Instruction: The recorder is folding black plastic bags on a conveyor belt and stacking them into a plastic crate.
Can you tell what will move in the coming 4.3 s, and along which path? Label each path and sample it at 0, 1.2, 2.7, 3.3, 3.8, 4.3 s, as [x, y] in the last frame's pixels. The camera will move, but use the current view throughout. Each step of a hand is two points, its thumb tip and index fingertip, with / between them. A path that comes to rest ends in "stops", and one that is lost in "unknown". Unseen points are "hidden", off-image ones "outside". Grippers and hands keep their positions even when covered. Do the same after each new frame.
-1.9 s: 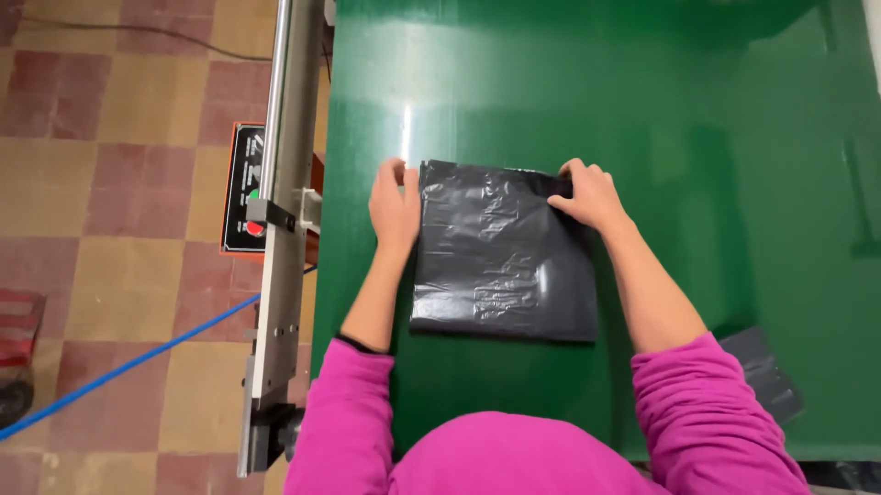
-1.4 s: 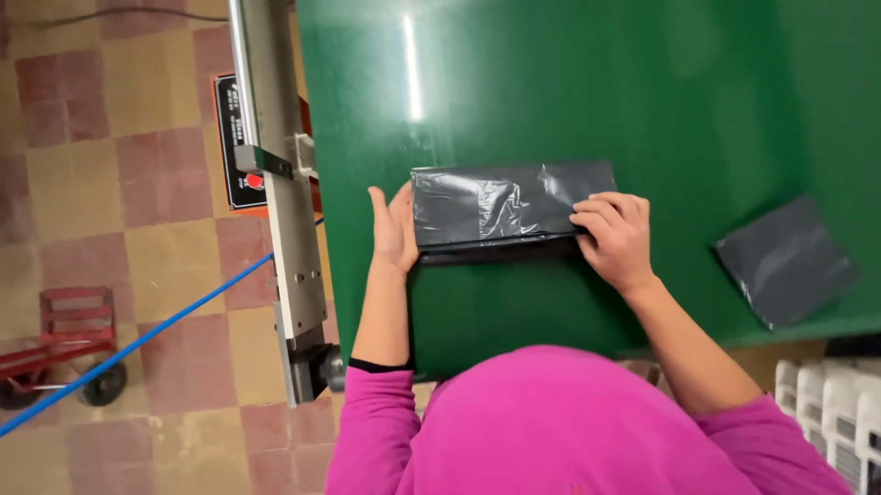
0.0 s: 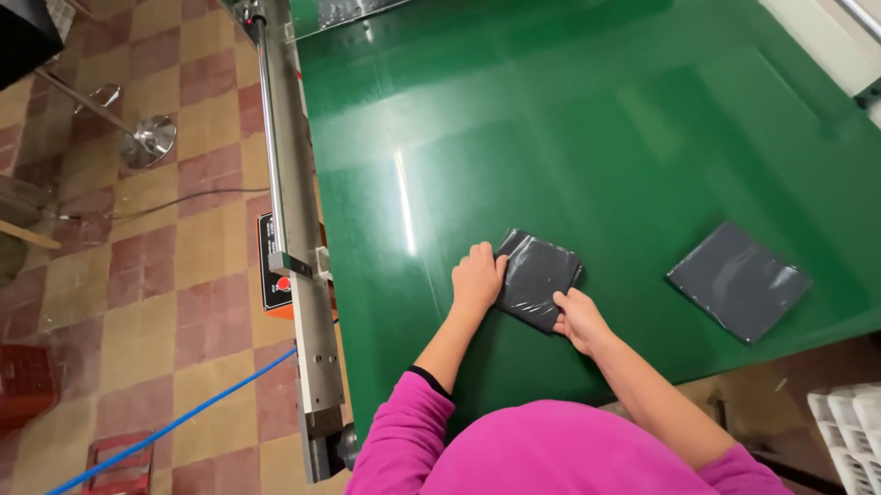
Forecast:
black plastic bag: [537, 279] [745, 302] outside outside stops
black plastic bag: [739, 281] [781, 322] outside hidden hidden hidden
black plastic bag: hidden hidden [727, 253] [727, 253] [714, 274] [718, 323]
left hand: [504, 257]/[488, 257] [761, 285]/[742, 271] outside outside [728, 447]/[761, 425] [764, 471]/[786, 445]
right hand: [555, 293]/[549, 292] [819, 337]/outside outside outside [779, 406]/[760, 391] [860, 410]/[865, 388]

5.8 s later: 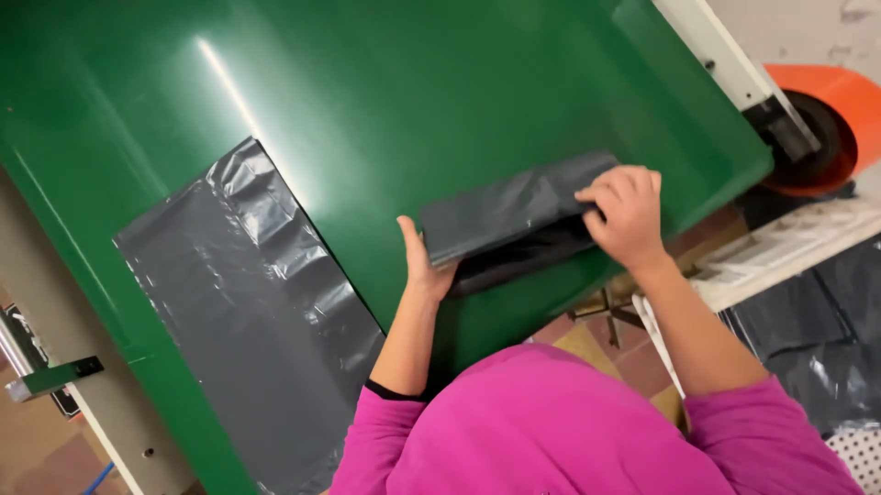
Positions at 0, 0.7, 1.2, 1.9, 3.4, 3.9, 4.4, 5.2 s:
black plastic bag: [523, 220] [546, 234] [565, 245] [559, 244] [521, 311] stops
black plastic bag: [248, 323] [248, 323] [248, 323] [248, 323] [311, 319] [305, 316] [293, 335] [343, 302]
left hand: [399, 218]/[449, 206] [513, 314]/[504, 305] [525, 232]/[512, 237] [402, 390]/[400, 396] [171, 329]/[183, 320] [211, 342]/[198, 333] [146, 409]/[173, 374] [252, 319]/[286, 351]
right hand: [589, 208]/[584, 196] [533, 308]/[522, 290] [595, 274]/[583, 265] [512, 264]/[504, 229] [295, 257]/[294, 245] [282, 256]/[272, 237] [319, 357]/[302, 356] [333, 386]/[332, 383]

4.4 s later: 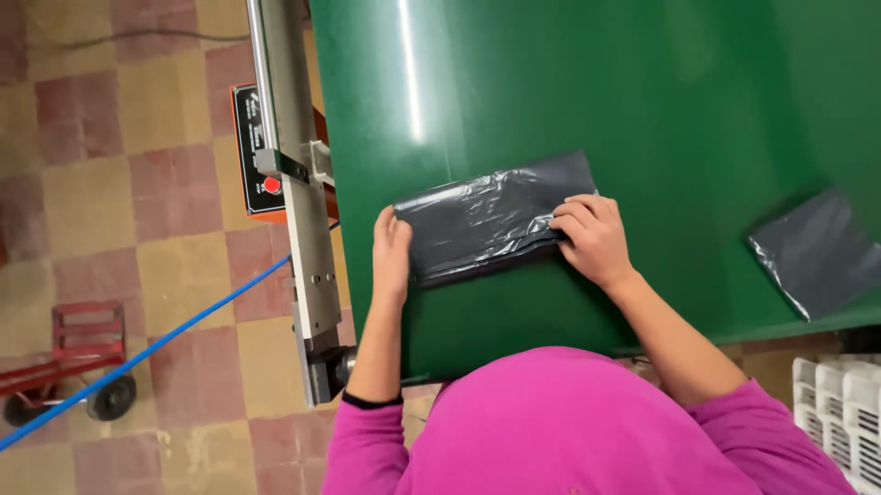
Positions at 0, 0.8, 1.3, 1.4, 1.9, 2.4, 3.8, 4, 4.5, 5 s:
black plastic bag: [818, 253] [818, 253] [818, 253] [818, 253] [843, 289] outside hidden hidden hidden hidden
black plastic bag: [493, 220] [540, 220] [605, 279] [674, 282] [835, 277] outside hidden hidden hidden hidden
black plastic bag: hidden hidden hidden hidden hidden hidden [831, 227] [826, 272] [840, 344] [729, 247]
left hand: [389, 219]/[399, 205] [483, 183]/[493, 229] [595, 258]/[592, 245] [662, 267]/[660, 254] [833, 255]/[803, 233] outside [711, 388]/[733, 344] [731, 378]/[773, 360] [772, 437]/[780, 421] [664, 162]/[644, 160]
right hand: [561, 237]/[555, 226] [522, 281]/[520, 279] [605, 302]/[612, 289] [684, 300]/[702, 288] [878, 297]/outside outside [736, 369]/[737, 357] [754, 378]/[753, 358] [857, 404]/outside [822, 201]/[835, 197]

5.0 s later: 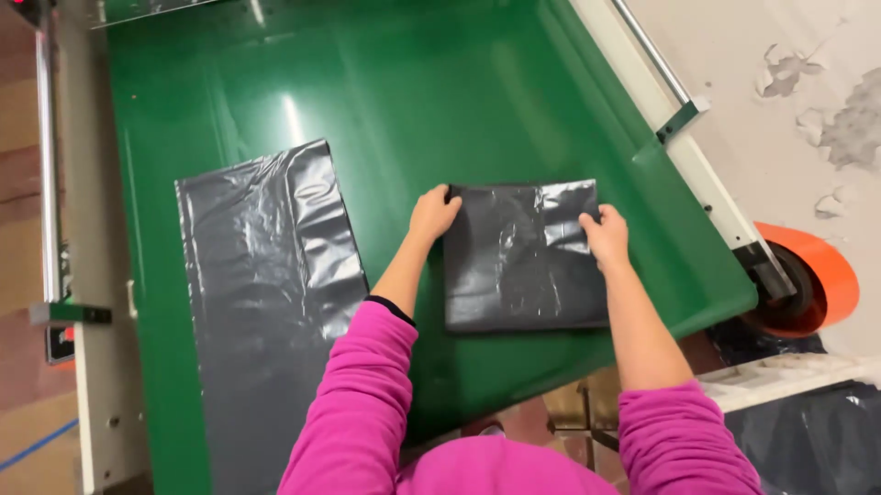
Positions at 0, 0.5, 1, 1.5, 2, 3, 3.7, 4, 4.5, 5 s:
black plastic bag: [524, 256] [519, 267] [511, 254] [517, 283] [533, 302] [563, 309] [565, 338] stops
black plastic bag: [270, 309] [270, 309] [270, 309] [270, 309] [270, 309] [270, 309] [270, 309] [274, 332] [309, 350] [350, 299]
left hand: [460, 190]/[447, 191] [453, 200]/[443, 198] [449, 226]/[477, 227] [461, 311]/[442, 280] [488, 362]/[484, 357] [520, 296]/[510, 288] outside/[236, 482] outside/[234, 490] outside [237, 248]/[232, 249]
right hand: [583, 212]/[592, 210] [554, 204]/[563, 176] [554, 210]/[554, 203] [568, 319]/[566, 314] [508, 358]/[503, 339] [517, 321]/[522, 304] outside/[345, 461] outside/[332, 477] [389, 454]/[379, 441] [355, 219]/[360, 214]

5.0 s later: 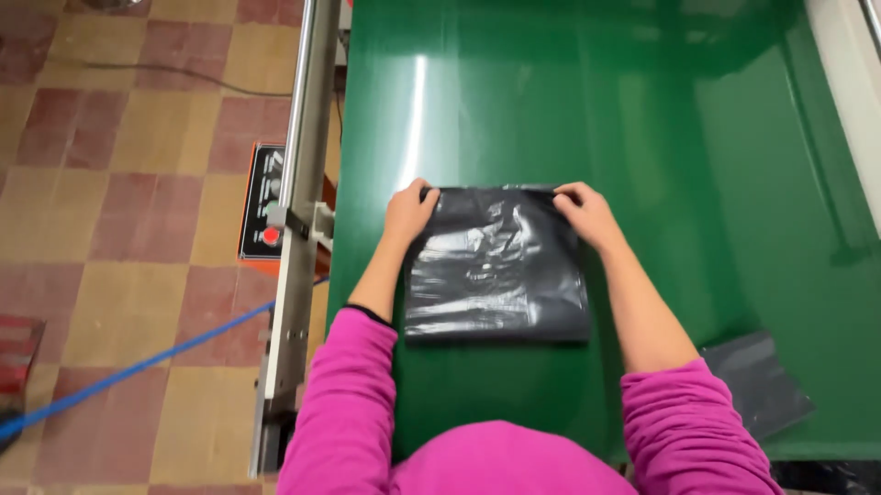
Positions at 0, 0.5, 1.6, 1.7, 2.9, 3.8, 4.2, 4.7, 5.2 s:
black plastic bag: [760, 382] [760, 382] [760, 382] [760, 382] [768, 447] outside outside outside outside
black plastic bag: [497, 264] [492, 273] [511, 301] [523, 313] [776, 445] outside outside outside outside
left hand: [437, 190]/[429, 189] [474, 235]/[460, 212] [472, 369]/[468, 360] [510, 361]/[503, 354] [796, 425]/[779, 405] outside outside outside outside
right hand: [563, 194]/[564, 188] [530, 211]/[533, 190] [488, 370]/[484, 344] [498, 381]/[492, 361] [830, 489]/outside outside outside outside outside

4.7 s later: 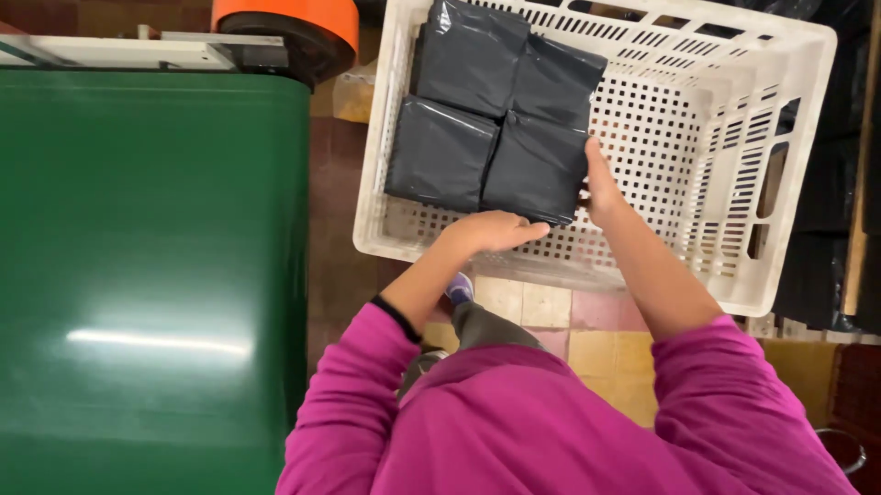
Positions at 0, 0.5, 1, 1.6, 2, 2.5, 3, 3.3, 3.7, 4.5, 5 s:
black plastic bag: [537, 168] [526, 169] [507, 159] [490, 200] stops
black plastic bag: hidden [142, 283] [142, 283] [142, 283] [164, 296] [159, 340] [180, 311] [180, 316] [151, 333] [148, 355] [202, 328]
left hand: [545, 225]/[523, 236] [541, 201]/[517, 229] [516, 239]/[501, 246] [251, 434]/[223, 416] [218, 429]/[196, 413] outside/[26, 486] [0, 454]/[25, 461] outside/[12, 463] [1, 455]/[45, 413] [126, 466]/[93, 469] [96, 408]/[143, 403]
right hand: [595, 139]/[587, 148] [587, 142]/[569, 148] [471, 184]/[490, 129] [329, 365]/[317, 354] [319, 355]/[292, 334] [97, 313]/[94, 312] [59, 293]/[46, 265] [32, 322]/outside outside [111, 372]/[90, 377] [199, 388]/[192, 385]

